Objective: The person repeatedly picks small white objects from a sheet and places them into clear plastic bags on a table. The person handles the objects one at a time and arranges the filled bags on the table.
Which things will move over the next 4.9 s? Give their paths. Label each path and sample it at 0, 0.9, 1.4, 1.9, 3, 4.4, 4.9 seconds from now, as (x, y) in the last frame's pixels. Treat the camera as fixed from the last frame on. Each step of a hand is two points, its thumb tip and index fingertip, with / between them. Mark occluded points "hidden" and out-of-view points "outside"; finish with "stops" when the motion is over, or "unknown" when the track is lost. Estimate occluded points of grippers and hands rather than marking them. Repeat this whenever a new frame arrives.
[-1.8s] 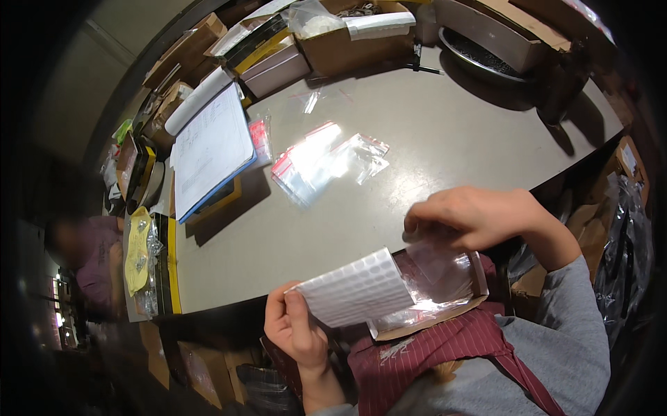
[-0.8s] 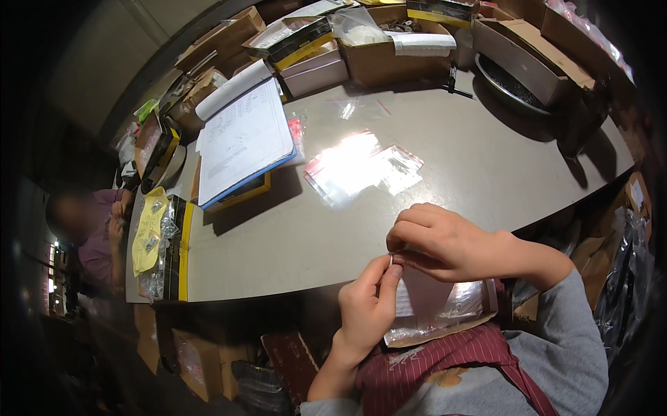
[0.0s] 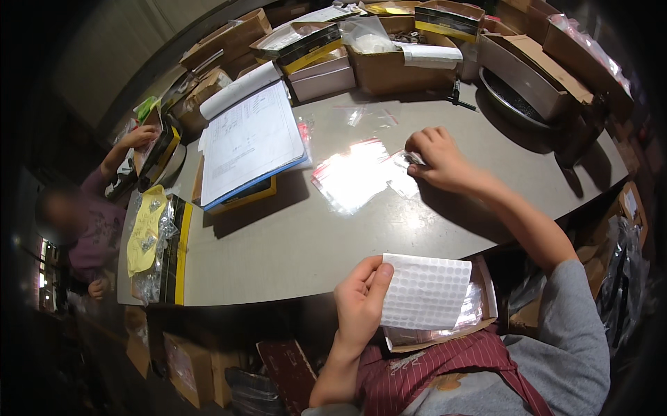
white sticker sheet: (425, 292) (404, 292) (426, 291) (418, 290) (384, 259) stops
clear zip bag: (404, 174) (440, 197) (440, 197) (440, 197) hidden hidden hidden
clear zip bag: (381, 118) (381, 118) (381, 118) (381, 118) (381, 118) (380, 119) (412, 130)
left hand: (388, 271)/(393, 260) (357, 288)/(361, 277) (414, 297)/(401, 273) (395, 273)/(391, 264) (346, 249)/(344, 243) (360, 237)/(355, 232) (358, 241)/(354, 236)
right hand: (416, 172)/(413, 149) (442, 282)/(433, 257) (451, 268)/(443, 254) (448, 261)/(440, 246) (442, 231)/(432, 216) (390, 124)/(403, 121) (422, 127)/(429, 122)

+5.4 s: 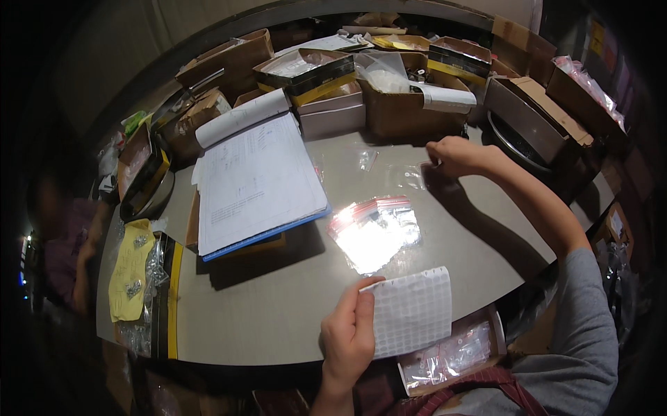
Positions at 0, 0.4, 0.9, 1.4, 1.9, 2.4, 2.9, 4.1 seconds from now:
clear zip bag: (366, 159) (366, 159) (366, 159) (346, 159) (404, 172) (410, 174) stops
left hand: (371, 294)/(375, 282) (359, 292)/(358, 302) (360, 292)/(359, 303) (359, 298)/(358, 302) (362, 294)/(362, 300) (363, 295)/(365, 295) (362, 296)/(362, 296) (358, 293)/(359, 296)
right hand: (443, 169)/(440, 158) (394, 285)/(386, 270) (406, 291)/(388, 283) (358, 171)/(362, 166) (409, 160)/(411, 162) (380, 160)/(378, 152) (365, 162)/(365, 149) (379, 150)/(377, 146)

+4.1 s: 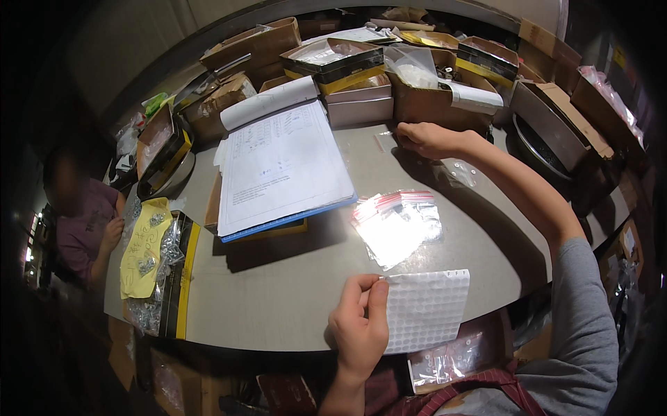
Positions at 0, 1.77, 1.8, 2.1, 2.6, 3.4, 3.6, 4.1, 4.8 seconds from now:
white sticker sheet: (424, 311) (407, 306) (405, 304) (363, 328) (390, 381) (439, 343) (432, 331) (417, 309) (415, 305)
clear zip bag: (459, 174) (522, 243) (521, 252) hidden hidden hidden hidden hidden hidden
clear zip bag: (446, 173) (505, 232) (503, 233) (497, 263) hidden hidden hidden hidden hidden
clear zip bag: (388, 141) (461, 221) (457, 221) (447, 253) hidden hidden hidden hidden hidden
clear zip bag: hidden hidden hidden hidden hidden hidden (437, 221) (404, 215) (445, 208)
left hand: (378, 284)/(378, 287) (352, 281)/(356, 279) (349, 281)/(352, 278) (299, 310)/(310, 301) (327, 362)/(336, 358) (416, 328)/(407, 326) (408, 312)/(400, 309) (397, 288)/(382, 304) (389, 289)/(380, 288)
right hand: (405, 145)/(402, 140) (492, 232)/(477, 206) (491, 224)/(478, 196) (478, 299)/(458, 266) (514, 350)/(498, 346) (474, 311)/(469, 294) (466, 299)/(461, 285) (420, 216)/(425, 206) (454, 195)/(456, 191)

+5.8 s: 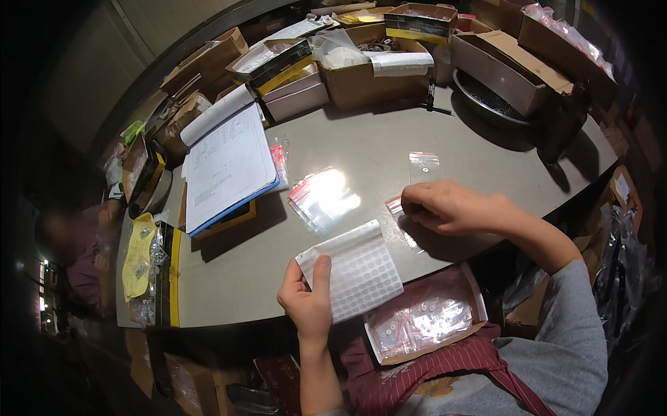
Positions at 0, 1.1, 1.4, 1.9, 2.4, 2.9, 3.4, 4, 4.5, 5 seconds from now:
white sticker sheet: (354, 271) (355, 273) (353, 272) (356, 277) (359, 285) (361, 288) (361, 285) stops
clear zip bag: (424, 168) (365, 177) (364, 170) (431, 231) hidden hidden hidden hidden hidden hidden
clear zip bag: (406, 222) (380, 222) (380, 222) (380, 222) (380, 222) (380, 222) (380, 222) (375, 216) (381, 197) (403, 213)
left hand: (323, 257)/(322, 256) (324, 260)/(321, 262) (321, 264)/(317, 258) (326, 270)/(322, 264) (332, 275)/(328, 272) (333, 272)/(330, 269) (334, 271)/(331, 272) (339, 272)/(335, 274) (340, 272)/(333, 272) (333, 274)/(330, 272)
right hand: (425, 220)/(408, 205) (427, 175)/(397, 158) (377, 170)/(359, 163) (446, 226)/(440, 214) (401, 254)/(395, 236) (403, 246)/(396, 235) (404, 243)/(393, 232) (392, 211)/(389, 193) (395, 191)/(399, 185) (390, 208)/(404, 188)

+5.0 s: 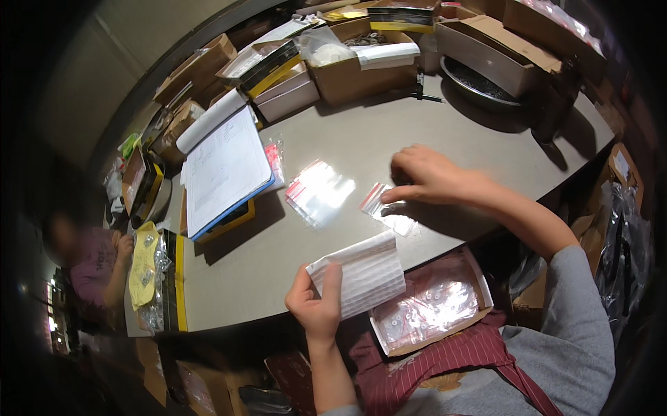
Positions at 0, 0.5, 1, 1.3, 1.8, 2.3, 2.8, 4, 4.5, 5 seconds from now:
white sticker sheet: (361, 275) (352, 272) (388, 276) (415, 290) (405, 280) (378, 287) (388, 293) (394, 299) (349, 283) (338, 282)
clear zip bag: (398, 203) (407, 182) hidden hidden hidden hidden hidden hidden hidden hidden
clear zip bag: hidden (372, 177) (372, 177) (372, 177) (361, 177) (422, 200) hidden hidden hidden hidden
clear zip bag: (384, 207) (384, 207) (384, 207) (384, 207) (384, 207) (384, 207) (384, 207) (384, 207) (375, 208) (410, 207)
left hand: (333, 268)/(330, 266) (318, 269)/(318, 263) (351, 269)/(357, 276) (384, 271)/(389, 263) (365, 265)/(373, 257) (333, 282)/(344, 275) (349, 292)/(350, 283) (373, 286)/(369, 279) (315, 273)/(312, 269) (305, 274)/(306, 270)
right hand: (385, 199)/(399, 178) (402, 169)/(393, 167) (429, 253)/(419, 235) (398, 262)/(386, 252) (371, 178)/(373, 171) (435, 195)/(435, 182) (419, 271)/(408, 251) (415, 275)/(399, 263) (386, 209)/(389, 196) (419, 207)/(423, 199)

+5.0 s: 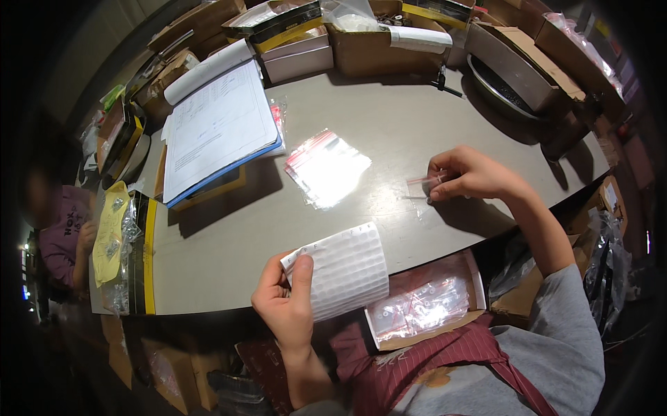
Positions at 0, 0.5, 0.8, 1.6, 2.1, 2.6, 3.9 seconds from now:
white sticker sheet: (340, 270) (341, 273) (340, 272) (348, 264) (352, 269) (361, 259) (402, 278)
clear zip bag: hidden hidden (370, 146) (391, 149) (393, 150) (419, 183) (419, 183)
small bunch of clear zip bags: hidden (343, 163) (355, 143) (383, 149) stops
left hand: (304, 259)/(304, 253) (305, 256)/(304, 249) (304, 259)/(302, 253) (311, 255)/(307, 250) (327, 241)/(318, 245) (333, 242)/(329, 241) (370, 255)/(366, 247)
right hand: (433, 199)/(436, 191) (406, 204)/(405, 192) (367, 188)/(384, 159) (413, 148)/(417, 132) (430, 133)/(428, 119) (464, 157)/(439, 135) (433, 248)/(427, 234)

